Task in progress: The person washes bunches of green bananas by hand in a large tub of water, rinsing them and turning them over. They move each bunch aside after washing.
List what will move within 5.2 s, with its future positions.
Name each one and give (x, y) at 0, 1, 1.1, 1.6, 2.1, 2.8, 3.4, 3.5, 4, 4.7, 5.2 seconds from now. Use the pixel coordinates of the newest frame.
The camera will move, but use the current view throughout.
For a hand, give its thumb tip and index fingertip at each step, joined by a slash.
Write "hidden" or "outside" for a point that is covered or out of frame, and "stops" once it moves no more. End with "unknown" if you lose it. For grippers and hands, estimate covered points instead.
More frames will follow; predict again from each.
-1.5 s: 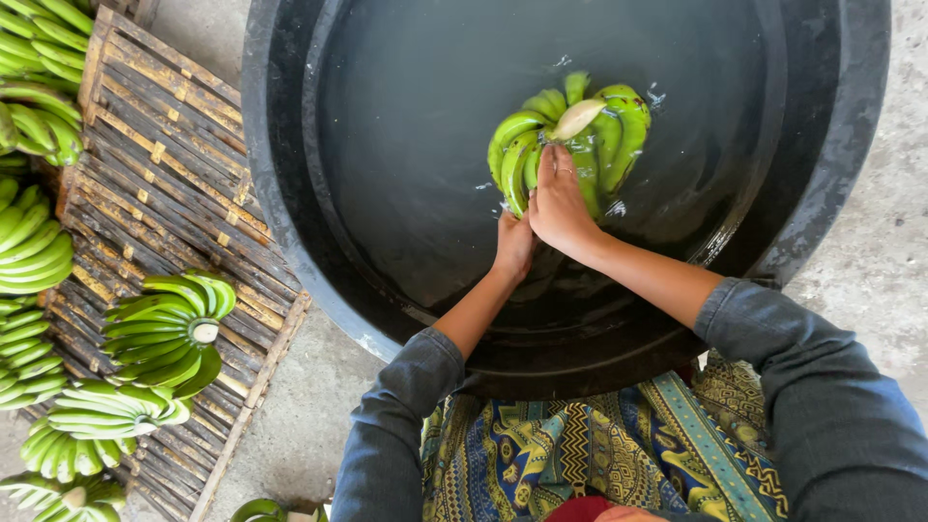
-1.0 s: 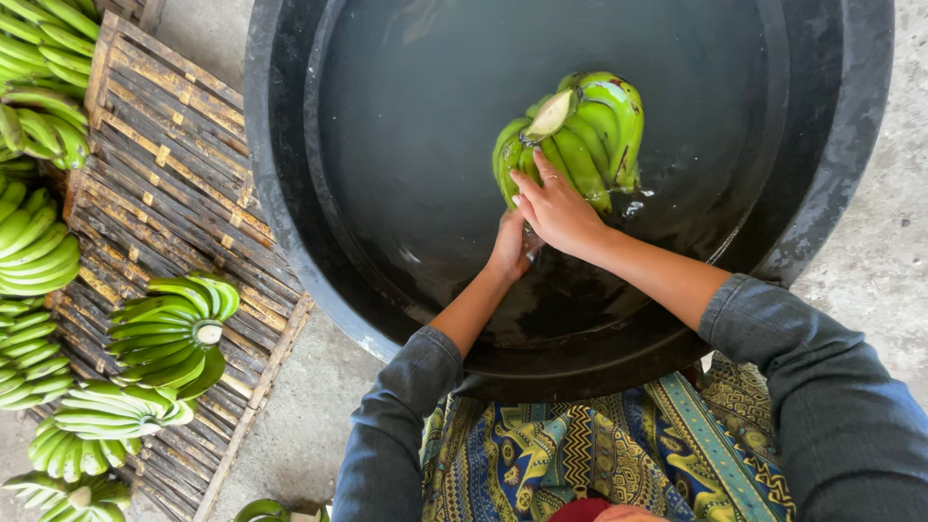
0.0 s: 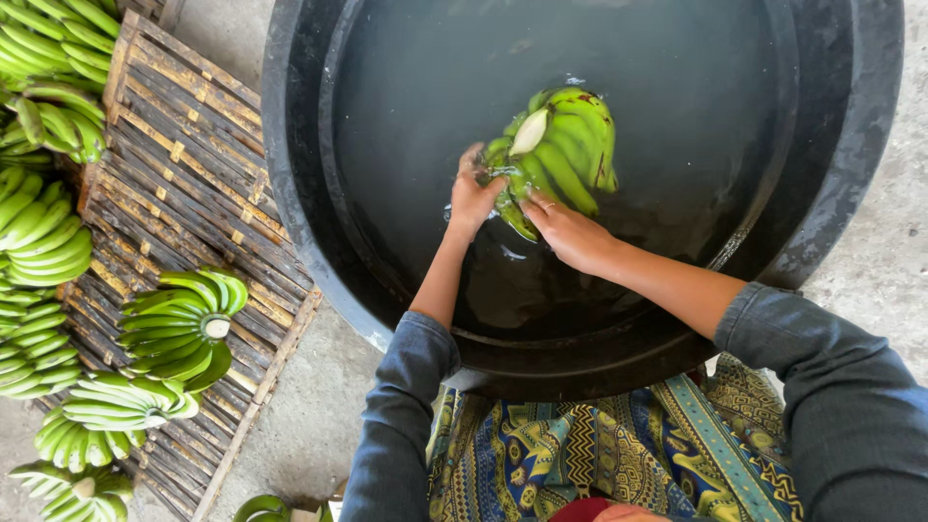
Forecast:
bunch of green bananas: (551, 152) (546, 153) (545, 157) (542, 157) (543, 146) (541, 155) (538, 160) (538, 156) (537, 136) (541, 122) (509, 112)
left hand: (500, 180)/(479, 148) (505, 178)/(482, 151) (500, 177)/(477, 149) (493, 171)/(490, 150) (474, 163)/(483, 137) (503, 177)/(499, 170) (504, 168)/(496, 170) (498, 159)/(490, 161) (475, 165)/(499, 161) (488, 169)/(501, 158) (466, 160)/(475, 151)
right hand: (555, 229)/(524, 201) (535, 240)/(524, 198) (535, 243)/(523, 202) (533, 243)/(520, 202) (535, 233)/(523, 192) (533, 243)/(516, 207) (533, 221)/(519, 179) (533, 235)/(513, 193) (540, 190)/(530, 164) (539, 217)/(506, 187) (536, 211)/(522, 185)

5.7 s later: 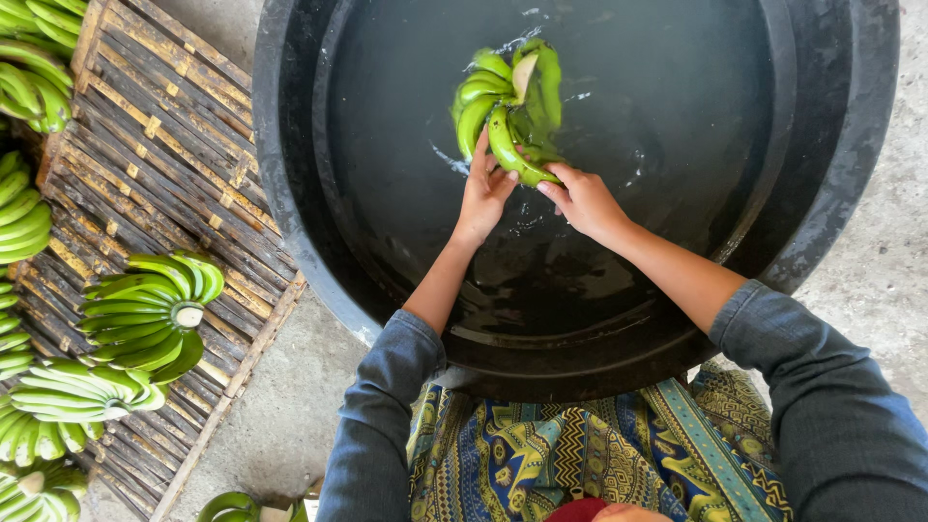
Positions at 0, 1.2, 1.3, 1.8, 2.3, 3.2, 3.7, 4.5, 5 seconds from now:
bunch of green bananas: (510, 109) (532, 104) (533, 102) (515, 125) (500, 174) (517, 188) (521, 181) (503, 183) (493, 171)
left hand: (514, 176)/(489, 127) (493, 184)/(510, 137) (495, 183)/(514, 141) (535, 198)/(534, 170) (536, 201)/(528, 185) (541, 214)/(540, 187) (548, 211)/(543, 169) (543, 221)/(545, 178) (535, 223)/(542, 179)
right hand: (540, 186)/(543, 171) (566, 168)/(557, 148) (568, 157)/(569, 135) (567, 144)/(569, 118) (560, 158)/(553, 141) (563, 164)/(551, 165) (558, 173)/(547, 155) (549, 211)/(549, 145) (551, 202)/(551, 163)

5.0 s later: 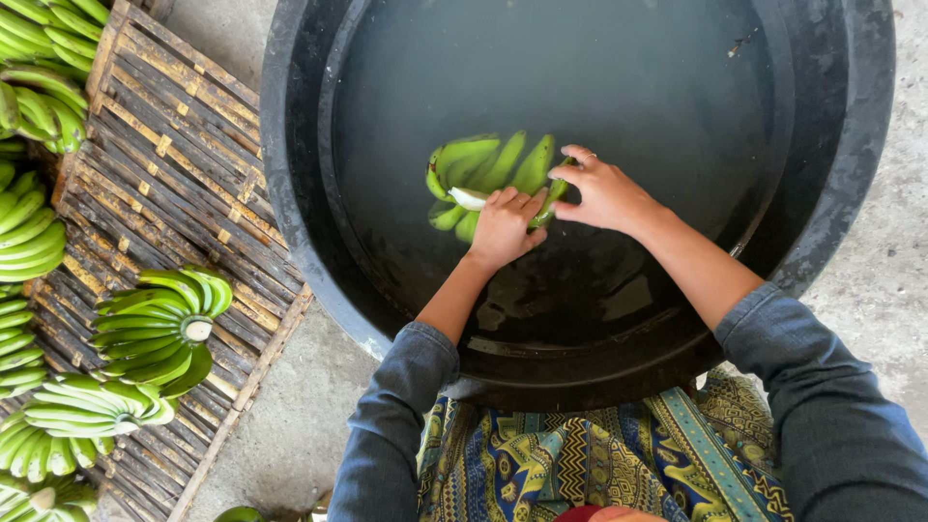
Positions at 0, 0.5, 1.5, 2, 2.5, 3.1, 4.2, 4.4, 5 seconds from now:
bunch of green bananas: (496, 181) (492, 175) (504, 166) (504, 167) (504, 161) (509, 159) (516, 130) (521, 128) (541, 131)
left hand: (538, 233)/(544, 189) (544, 213)/(528, 205) (532, 219)/(521, 204) (535, 223)/(523, 201) (534, 221)/(521, 200) (541, 220)/(523, 200) (529, 210)/(499, 153) (501, 193)/(467, 148) (509, 195)/(497, 160)
right hand: (554, 212)/(553, 174) (559, 192)/(545, 170) (556, 208)/(537, 191) (555, 210)/(537, 193) (552, 213)/(540, 191) (546, 211)/(540, 196) (543, 205)/(542, 183) (548, 209)/(545, 185) (537, 215)/(554, 194)

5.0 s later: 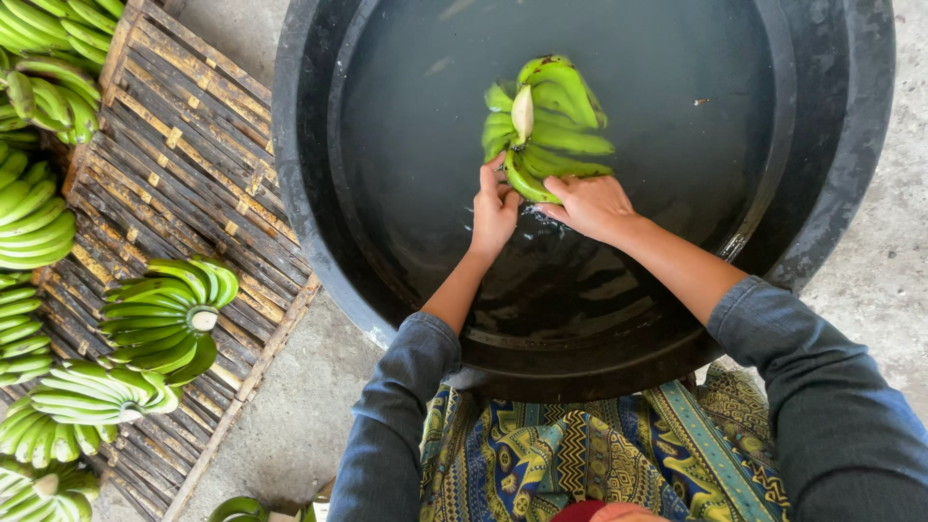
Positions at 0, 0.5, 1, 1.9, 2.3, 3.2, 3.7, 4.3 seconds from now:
bunch of green bananas: (545, 128) (553, 137) (550, 132) (549, 132) (550, 134) (545, 147) (552, 144) (525, 133)
left hand: (513, 191)/(502, 156) (533, 185)/(509, 155) (523, 178)/(507, 152) (524, 177)/(509, 158) (501, 168)/(512, 159) (487, 175)/(494, 176) (522, 177)/(512, 185) (483, 164)/(480, 166)
right hand: (541, 210)/(558, 191) (546, 220)/(550, 197) (546, 205)/(539, 188) (538, 211)/(560, 201) (542, 220)/(555, 200) (531, 239)/(512, 198) (535, 226)/(528, 185) (531, 212)/(520, 192)

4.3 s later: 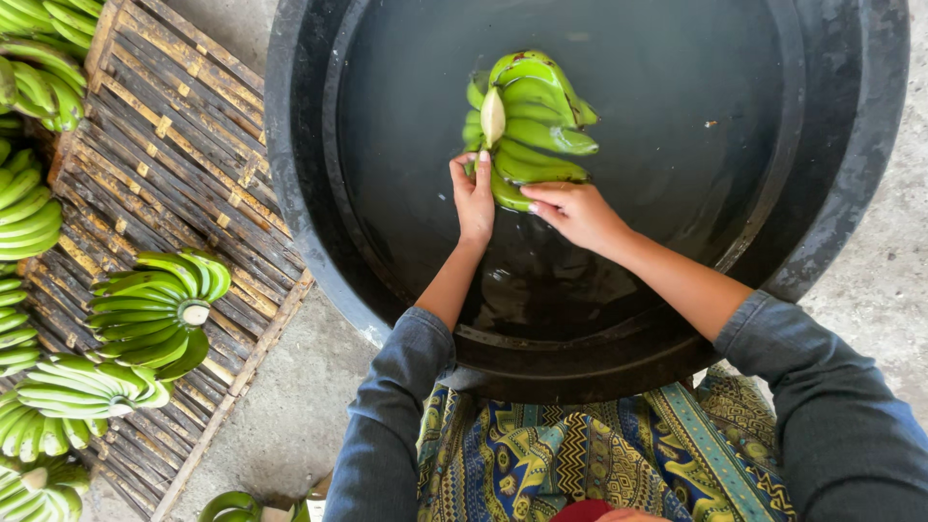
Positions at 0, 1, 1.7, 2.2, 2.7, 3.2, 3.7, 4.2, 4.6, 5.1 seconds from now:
bunch of green bananas: (528, 128) (525, 115) (563, 120) (562, 124) (546, 137) (533, 142) (539, 149) (530, 155) (527, 142) (560, 156)
left hand: (484, 159)/(480, 160) (521, 172)/(488, 135) (512, 169)/(502, 143) (480, 160)/(517, 160) (505, 165)/(489, 156) (500, 175)/(497, 172) (483, 170)/(483, 160) (499, 169)/(485, 168) (497, 167)/(488, 164) (522, 186)/(508, 165)
right hand: (532, 208)/(522, 188) (552, 201)/(548, 176) (543, 216)/(534, 190) (536, 208)/(534, 183) (563, 211)/(540, 171) (566, 209)/(540, 180) (556, 224)/(527, 191) (549, 226)/(521, 198) (546, 221)/(524, 193) (542, 197)/(534, 177)

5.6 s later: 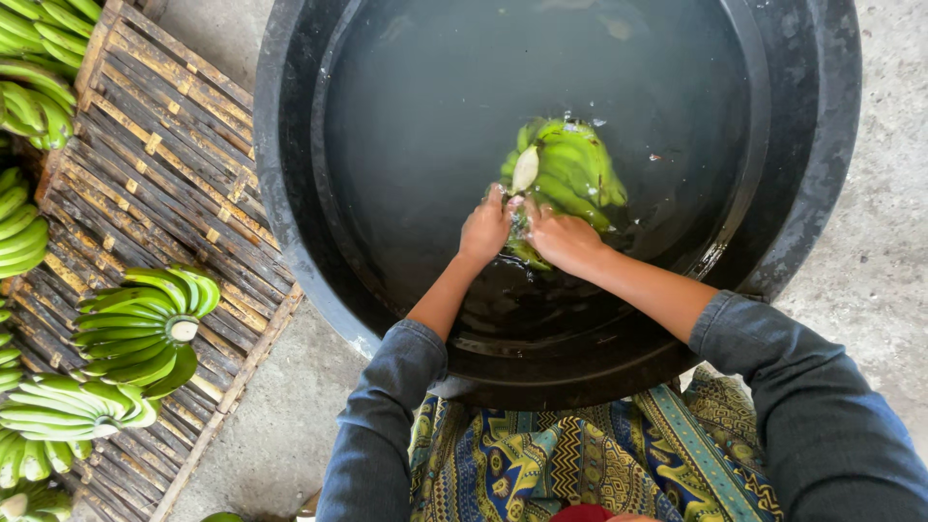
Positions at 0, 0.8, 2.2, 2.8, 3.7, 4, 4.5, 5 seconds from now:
bunch of green bananas: (561, 181) (539, 152) (542, 163) (536, 156) (567, 167) (565, 172) (511, 144) (501, 145)
left hand: (514, 202)/(498, 190) (482, 182)/(494, 183) (531, 204)/(543, 212) (499, 187)/(511, 182) (527, 203)/(544, 203) (524, 201)/(543, 201) (495, 185)/(491, 172) (485, 180)/(497, 173)
right hand: (526, 236)/(534, 203) (518, 242)/(498, 220) (536, 186)/(531, 166) (527, 204)/(520, 185) (561, 174)/(572, 152) (559, 200)/(569, 157) (530, 214)/(524, 181) (540, 220)/(527, 178)

